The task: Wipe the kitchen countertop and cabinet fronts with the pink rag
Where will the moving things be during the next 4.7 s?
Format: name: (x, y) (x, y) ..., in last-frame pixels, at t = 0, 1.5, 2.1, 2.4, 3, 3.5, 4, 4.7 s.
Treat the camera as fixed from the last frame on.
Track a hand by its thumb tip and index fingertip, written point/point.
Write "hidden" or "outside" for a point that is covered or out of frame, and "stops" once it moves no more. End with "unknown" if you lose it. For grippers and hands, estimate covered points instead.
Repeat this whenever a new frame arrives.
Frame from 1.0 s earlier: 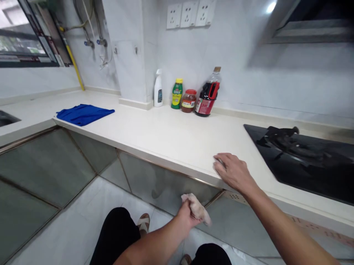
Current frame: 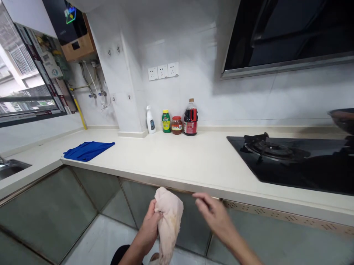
pink rag: (169, 219) (200, 166) (192, 152) (159, 163) (276, 182) (311, 171) (243, 159) (220, 139)
left hand: (164, 213)/(163, 201) (154, 160)/(153, 158) (151, 156)/(151, 156) (147, 154)/(148, 156) (150, 153)/(150, 158) (153, 155)/(152, 158) (153, 156)/(152, 159) (155, 163)/(155, 163)
right hand: (196, 199)/(192, 197) (205, 178)/(203, 169) (188, 158)/(191, 152) (154, 174)/(155, 168) (285, 196)/(284, 190) (296, 172)/(304, 170) (251, 163)/(250, 159) (219, 142)/(224, 138)

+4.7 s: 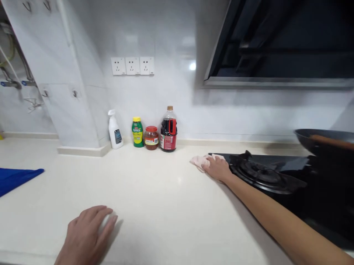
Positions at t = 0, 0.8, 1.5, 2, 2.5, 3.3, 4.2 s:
pink rag: (204, 161) (137, 191) (179, 216) outside outside outside outside
left hand: (111, 221)/(112, 216) (104, 216)/(107, 212) (109, 215)/(108, 211) (107, 213)/(108, 208) (109, 215)/(108, 209) (100, 212)/(108, 209) outside/(166, 251)
right hand: (203, 166)/(207, 159) (148, 196)/(146, 184) (186, 235)/(185, 219) outside outside/(333, 257) outside/(108, 251) (227, 230)/(220, 215)

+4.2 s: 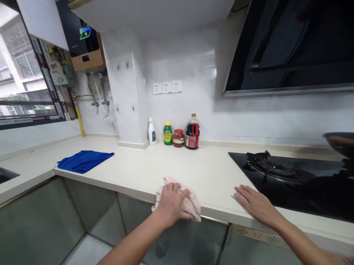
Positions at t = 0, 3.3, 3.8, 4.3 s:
pink rag: (180, 200) (209, 164) (178, 160) (149, 174)
left hand: (194, 222)/(192, 192) (221, 164)/(215, 160) (184, 159)/(183, 157) (155, 172)/(152, 168)

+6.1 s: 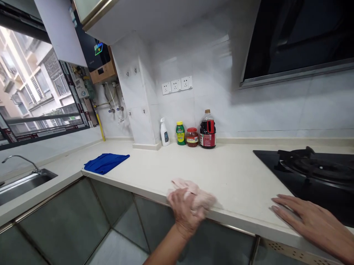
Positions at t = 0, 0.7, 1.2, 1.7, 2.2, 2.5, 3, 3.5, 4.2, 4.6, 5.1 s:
pink rag: (192, 197) (164, 197) (150, 189) (227, 210) (240, 214) (232, 213) (318, 232) outside (295, 186) (253, 189) (252, 163)
left hand: (201, 208)/(194, 197) (161, 208)/(161, 196) (150, 196)/(153, 188) (233, 233)/(236, 207) (255, 244)/(253, 200) (195, 181)/(194, 178) (193, 182)/(190, 183) (192, 181)/(190, 184) (193, 183)/(191, 183) (192, 184)/(191, 183) (193, 187)/(193, 183)
right hand: (275, 213)/(272, 202) (278, 214)/(274, 202) (280, 202)/(273, 190) (282, 201)/(273, 192) (251, 216)/(248, 194) (222, 223)/(223, 196) (318, 252)/(326, 231) outside (285, 190)/(292, 180) (261, 198)/(258, 186) unknown

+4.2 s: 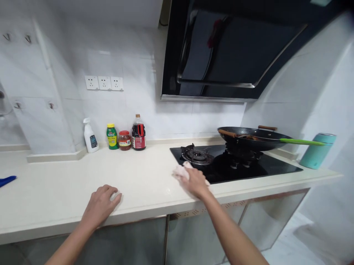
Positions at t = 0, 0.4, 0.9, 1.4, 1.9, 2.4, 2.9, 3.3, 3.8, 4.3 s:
pink rag: (186, 173) (166, 183) (168, 162) (168, 150) (173, 163) (211, 202) (177, 183) (164, 158) (124, 164) (161, 161)
right hand: (182, 177)/(185, 169) (170, 188)/(169, 180) unknown

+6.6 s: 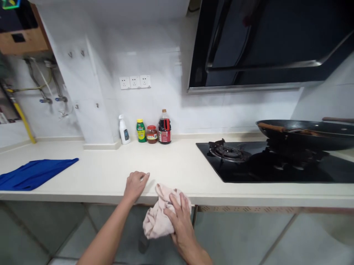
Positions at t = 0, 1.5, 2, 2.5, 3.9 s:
pink rag: (164, 213) (146, 197) (199, 199) (225, 194) (142, 163)
left hand: (148, 174)/(147, 178) (143, 172)/(145, 178) (143, 174)/(146, 177) (143, 175)/(146, 178) (144, 177)/(144, 172)
right hand: (174, 227)/(163, 212) (148, 207)/(143, 191) (212, 204)/(200, 195) (225, 173)/(218, 163) (139, 159)/(141, 153)

